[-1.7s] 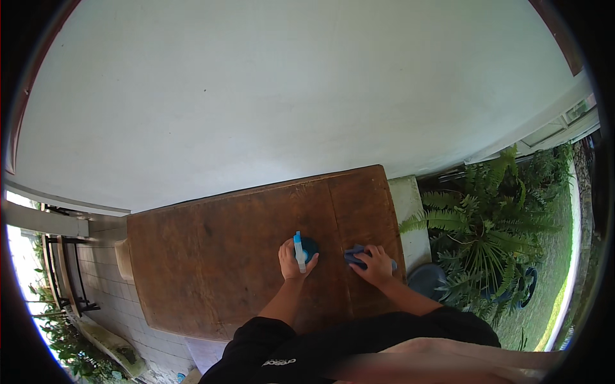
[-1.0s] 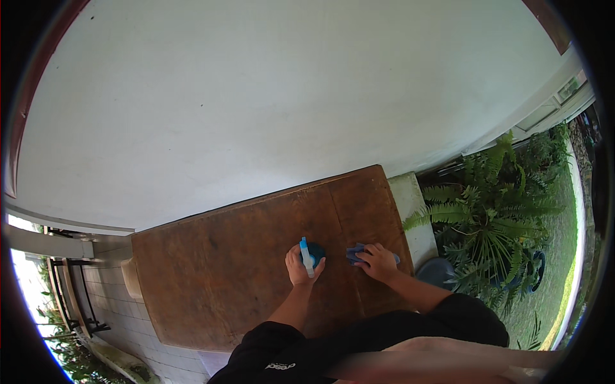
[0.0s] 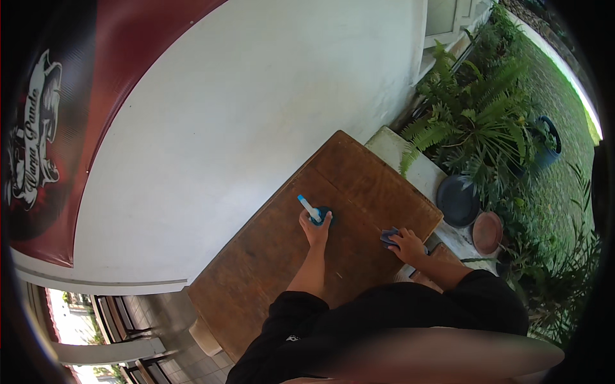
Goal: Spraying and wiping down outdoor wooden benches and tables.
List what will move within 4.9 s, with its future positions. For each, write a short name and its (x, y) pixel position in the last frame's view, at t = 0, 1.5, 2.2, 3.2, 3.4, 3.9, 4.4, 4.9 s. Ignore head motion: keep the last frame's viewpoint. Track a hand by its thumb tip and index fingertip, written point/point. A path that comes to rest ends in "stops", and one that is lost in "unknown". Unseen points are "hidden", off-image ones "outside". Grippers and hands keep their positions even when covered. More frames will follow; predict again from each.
blue spray bottle: (318, 213) (338, 247) (319, 237) (322, 245) (322, 245) (323, 241) (319, 266) (298, 281)
blue cleaning cloth: (396, 239) (432, 221) (367, 171) (406, 242) (403, 193) (401, 209) (398, 232) (348, 263)
left hand: (328, 212)/(308, 209) (338, 228)/(337, 225) (330, 236)/(323, 232) (331, 243)/(324, 243) (332, 239)/(324, 240) (324, 233)/(302, 232) (307, 250)/(305, 244) (291, 256)/(299, 257)
right hand: (392, 246)/(392, 237) (433, 228)/(434, 218) (367, 176)/(366, 170) (402, 242)/(395, 240) (407, 200)/(403, 195) (402, 216)/(400, 210) (399, 241)/(397, 233) (346, 272)/(345, 265)

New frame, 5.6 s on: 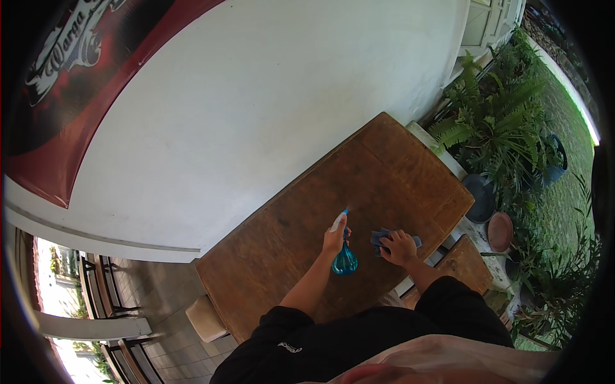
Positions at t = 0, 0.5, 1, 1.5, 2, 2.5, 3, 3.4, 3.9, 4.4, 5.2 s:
blue spray bottle: (343, 253) (330, 261) (336, 239) (309, 240) (314, 241) (316, 237) (317, 242) (315, 240) (314, 227) (357, 282) (364, 290)
blue cleaning cloth: (387, 241) (388, 242) (386, 243) (360, 174) (383, 200) (354, 149) (342, 176) (360, 207) (392, 260) (393, 271) (438, 277)
left hand: (345, 216)/(348, 222) (323, 229)/(325, 227) (330, 220)/(326, 216) (320, 231)/(301, 226) (332, 240)/(302, 241) (334, 238)/(304, 240) (336, 242)/(305, 240) (333, 240)/(303, 240) (322, 218)/(299, 216) (356, 249)/(363, 252) (394, 269)/(383, 271)
right hand: (384, 250)/(384, 242) (384, 250)/(384, 242) (387, 254)/(383, 244) (366, 178)/(358, 172) (383, 208)/(380, 199) (348, 152)/(354, 146) (339, 185)/(343, 179) (357, 216)/(360, 210) (391, 268)/(394, 262) (390, 276)/(397, 270) (436, 270)/(441, 269)

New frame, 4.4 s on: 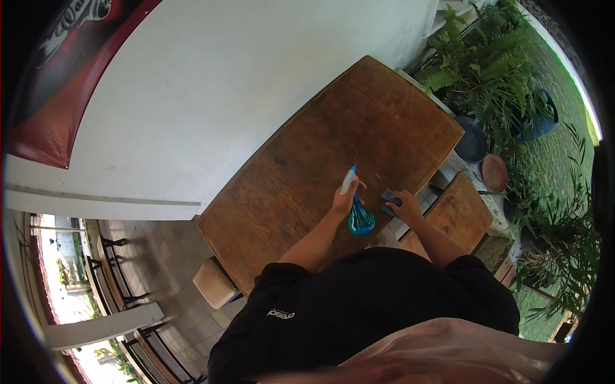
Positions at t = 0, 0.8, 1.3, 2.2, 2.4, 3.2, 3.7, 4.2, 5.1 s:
blue spray bottle: (357, 211) (365, 221) (335, 183) (311, 172) (308, 172) (310, 174) (307, 173) (306, 202) (292, 222)
blue cleaning cloth: (391, 202) (436, 208) (402, 173) (398, 165) (407, 129) (350, 181) (404, 147) (406, 162) (374, 185)
left hand: (353, 175)/(360, 181) (392, 195)/(381, 201) (340, 169)/(324, 165) (314, 167)/(298, 160) (310, 166)/(292, 160) (313, 168)/(295, 160) (309, 167)/(289, 163) (306, 194)/(289, 185) (295, 213)/(284, 201)
right hand: (389, 206)/(395, 200) (434, 201)/(439, 201) (406, 180)/(406, 173) (406, 170)/(398, 167) (409, 139)/(405, 133) (358, 183)/(351, 184) (408, 155)/(400, 148) (411, 172)/(407, 160) (379, 196)/(377, 183)

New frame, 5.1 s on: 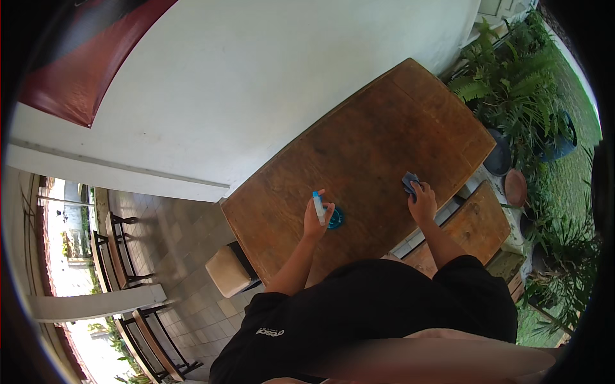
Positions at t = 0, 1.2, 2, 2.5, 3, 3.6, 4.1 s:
blue spray bottle: (330, 214) (274, 247) (308, 194) (322, 203) (309, 193) (308, 194) (314, 199)
blue cleaning cloth: (412, 185) (358, 227) (360, 226) (362, 227) (361, 225) (380, 188) (359, 123)
left hand: (335, 205)/(323, 192) (275, 232)/(274, 225) (319, 161)/(322, 171) (335, 169)/(335, 182) (313, 180)/(312, 173) (320, 203)/(302, 186) (324, 209)/(306, 188)
right hand: (415, 196)/(415, 184) (354, 235)/(357, 225) (352, 234)/(356, 223) (351, 235)/(356, 224) (353, 235)/(357, 224) (383, 197)/(381, 185) (360, 129)/(359, 122)

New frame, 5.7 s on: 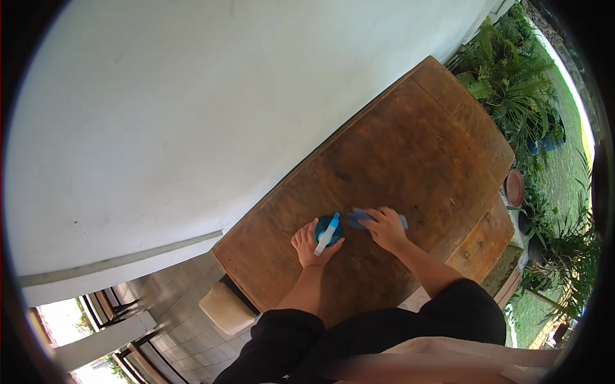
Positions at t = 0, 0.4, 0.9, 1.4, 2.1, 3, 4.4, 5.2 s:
blue spray bottle: (329, 231) (327, 226) (318, 220) (328, 213) (361, 239) (360, 241) (326, 232) (335, 236)
blue cleaning cloth: (369, 219) (339, 145) (405, 218) (402, 258) (403, 260) (402, 258) (446, 226) (421, 188)
left hand: (343, 241)/(318, 220) (342, 237)/(316, 215) (338, 232)/(311, 215) (346, 223)/(323, 197) (399, 241)/(393, 231) (398, 235)/(388, 233) (340, 246)/(322, 219) (348, 252)/(327, 226)
right hand: (369, 224)/(361, 220) (337, 152)/(332, 147) (400, 229)/(401, 220) (395, 265)/(404, 259) (395, 263)/(402, 259) (392, 263)/(400, 259) (439, 234)/(444, 228) (416, 194)/(419, 187)

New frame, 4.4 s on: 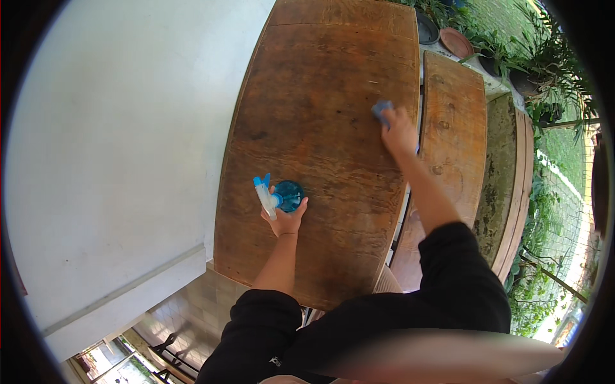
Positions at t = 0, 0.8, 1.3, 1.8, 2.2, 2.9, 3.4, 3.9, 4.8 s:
blue spray bottle: (283, 197) (294, 196) (291, 198) (288, 199) (288, 198) (290, 185) (287, 185) (302, 240) (281, 276)
blue cleaning cloth: (385, 114) (333, 101) (359, 128) (333, 185) (413, 75) (370, 204) (370, 200) stops
left hand: (305, 200)/(272, 189) (315, 201)/(281, 191) (313, 203)/(279, 194) (310, 204)/(276, 193) (309, 204)/(277, 190) (309, 193)/(279, 183) (297, 187)/(268, 173) (303, 208)/(305, 208) (270, 249)/(275, 244)
right hand: (386, 127)/(385, 117) (334, 110)/(331, 102) (370, 137)/(363, 129) (341, 191)/(333, 186) (412, 83)/(410, 76) (371, 215)/(369, 204) (371, 209)/(372, 198) stops

